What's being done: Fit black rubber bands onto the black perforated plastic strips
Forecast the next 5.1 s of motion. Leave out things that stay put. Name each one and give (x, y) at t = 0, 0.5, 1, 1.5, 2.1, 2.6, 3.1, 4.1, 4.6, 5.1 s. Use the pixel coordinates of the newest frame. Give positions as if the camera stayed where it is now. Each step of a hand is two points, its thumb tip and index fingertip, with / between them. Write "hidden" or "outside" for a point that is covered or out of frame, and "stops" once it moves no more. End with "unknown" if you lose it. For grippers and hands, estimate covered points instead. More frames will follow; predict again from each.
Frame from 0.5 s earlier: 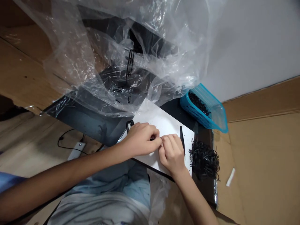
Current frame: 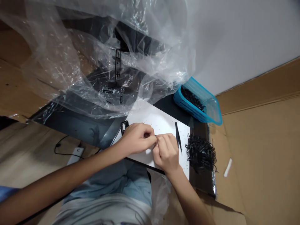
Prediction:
long black perforated strip: (140, 133) (144, 133) (142, 131) (143, 136) (142, 140) (142, 140) (144, 139) (145, 138) stops
left hand: (153, 137)/(151, 144) (150, 135)/(149, 143) (149, 133)/(145, 137) (119, 129)/(114, 132) (104, 128)/(103, 125) (88, 133)/(88, 139) (115, 132)/(119, 129) (128, 132)/(125, 135) (125, 130)/(118, 134) unknown
right hand: (158, 143)/(153, 147) (200, 142)/(194, 144) (165, 140)/(166, 134) (175, 142)/(176, 144) (181, 142)/(180, 141) (188, 152)/(186, 152) (187, 152)/(184, 152) (135, 135)/(132, 132) stops

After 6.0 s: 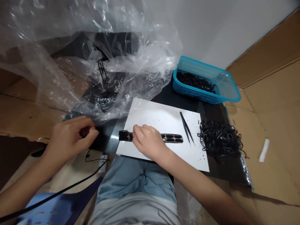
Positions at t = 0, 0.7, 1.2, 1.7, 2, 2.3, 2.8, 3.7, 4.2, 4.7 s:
long black perforated strip: (151, 137) (148, 137) (148, 137) (143, 136) (146, 141) (145, 138) (144, 134) (144, 134) (146, 137) (150, 136)
small black rubber piece: hidden hidden hidden hidden hidden hidden hidden hidden (146, 126) (166, 148)
left hand: (94, 128)/(93, 136) (118, 141)/(120, 129) (101, 141)/(101, 133) (94, 182)/(98, 183) (153, 189)/(159, 180) (174, 146)/(173, 152) (170, 143)/(170, 147) (165, 138)/(165, 139) (144, 125)/(146, 126) (162, 146)/(166, 146)
right hand: (136, 133)/(135, 134) (206, 138)/(209, 148) (188, 139)/(187, 134) (182, 141)/(182, 143) (180, 153)/(181, 152) (177, 153)/(179, 148) (174, 149)/(173, 150) (166, 139)/(169, 144) (177, 140)/(174, 144) (171, 151)/(165, 154)

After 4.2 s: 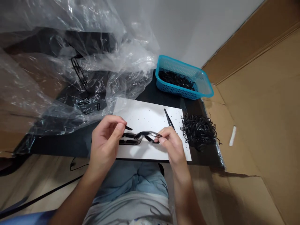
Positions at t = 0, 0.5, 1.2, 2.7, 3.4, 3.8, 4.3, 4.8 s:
long black perforated strip: (129, 138) (131, 136) (131, 136) (127, 139) (123, 146) (120, 146) (120, 146) (125, 146)
small black rubber piece: (127, 128) (148, 146) hidden hidden hidden hidden hidden hidden
left hand: (126, 126)/(128, 127) (143, 146)/(146, 145) (132, 139)/(133, 137) (160, 144)/(159, 138) (155, 146)/(155, 155) (155, 145)/(154, 152) (153, 145)/(153, 151) (153, 146)/(149, 137)
right hand: (160, 138)/(158, 141) (153, 149)/(149, 152) unknown

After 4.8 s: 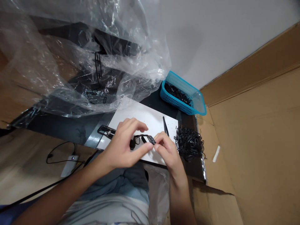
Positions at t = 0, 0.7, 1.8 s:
long black perforated strip: (128, 138) (134, 141) (131, 139)
left hand: (153, 144)/(150, 136) (142, 132)/(144, 136) (150, 150)/(151, 148)
right hand: (154, 144)/(155, 147) (167, 145)/(167, 150) (156, 149)/(152, 151)

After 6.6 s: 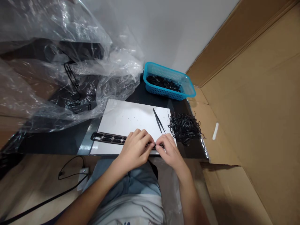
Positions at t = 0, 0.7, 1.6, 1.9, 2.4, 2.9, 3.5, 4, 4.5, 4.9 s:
long black perforated strip: (124, 141) (124, 141) (123, 140) (123, 141) (122, 141) (122, 140) (120, 141) (120, 140) (119, 138) (118, 139)
left hand: (152, 144)/(152, 145) (152, 145)/(151, 148) (154, 142)/(150, 148) (154, 144)/(149, 148) (154, 144)/(148, 149) (153, 144)/(148, 148) (145, 138)/(141, 143) (141, 135)/(139, 140) (141, 135)/(138, 128) (137, 133)/(137, 138)
right hand: (157, 144)/(156, 147) (156, 147)/(157, 151) (153, 146)/(153, 151) (152, 146)/(153, 152) (151, 146)/(152, 153) (151, 145)/(153, 151) (145, 141)/(143, 147) (142, 138)/(142, 143) (144, 136)/(144, 141) (145, 138)/(144, 143)

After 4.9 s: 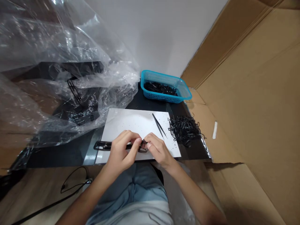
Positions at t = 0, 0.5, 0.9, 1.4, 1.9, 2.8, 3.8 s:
small black rubber piece: hidden (133, 137) (144, 149) (211, 125) hidden hidden hidden
left hand: (140, 139)/(140, 144) (128, 137)/(131, 136) (138, 149)/(142, 149) (129, 143)/(131, 142) (120, 140)/(122, 138) (146, 143)/(144, 149) (144, 144)/(144, 150)
right hand: (148, 143)/(147, 148) (158, 137)/(156, 136) (147, 150)/(145, 154) (202, 126)/(207, 122) (172, 116)/(170, 119) (150, 147)/(150, 146) (147, 149)/(149, 150)

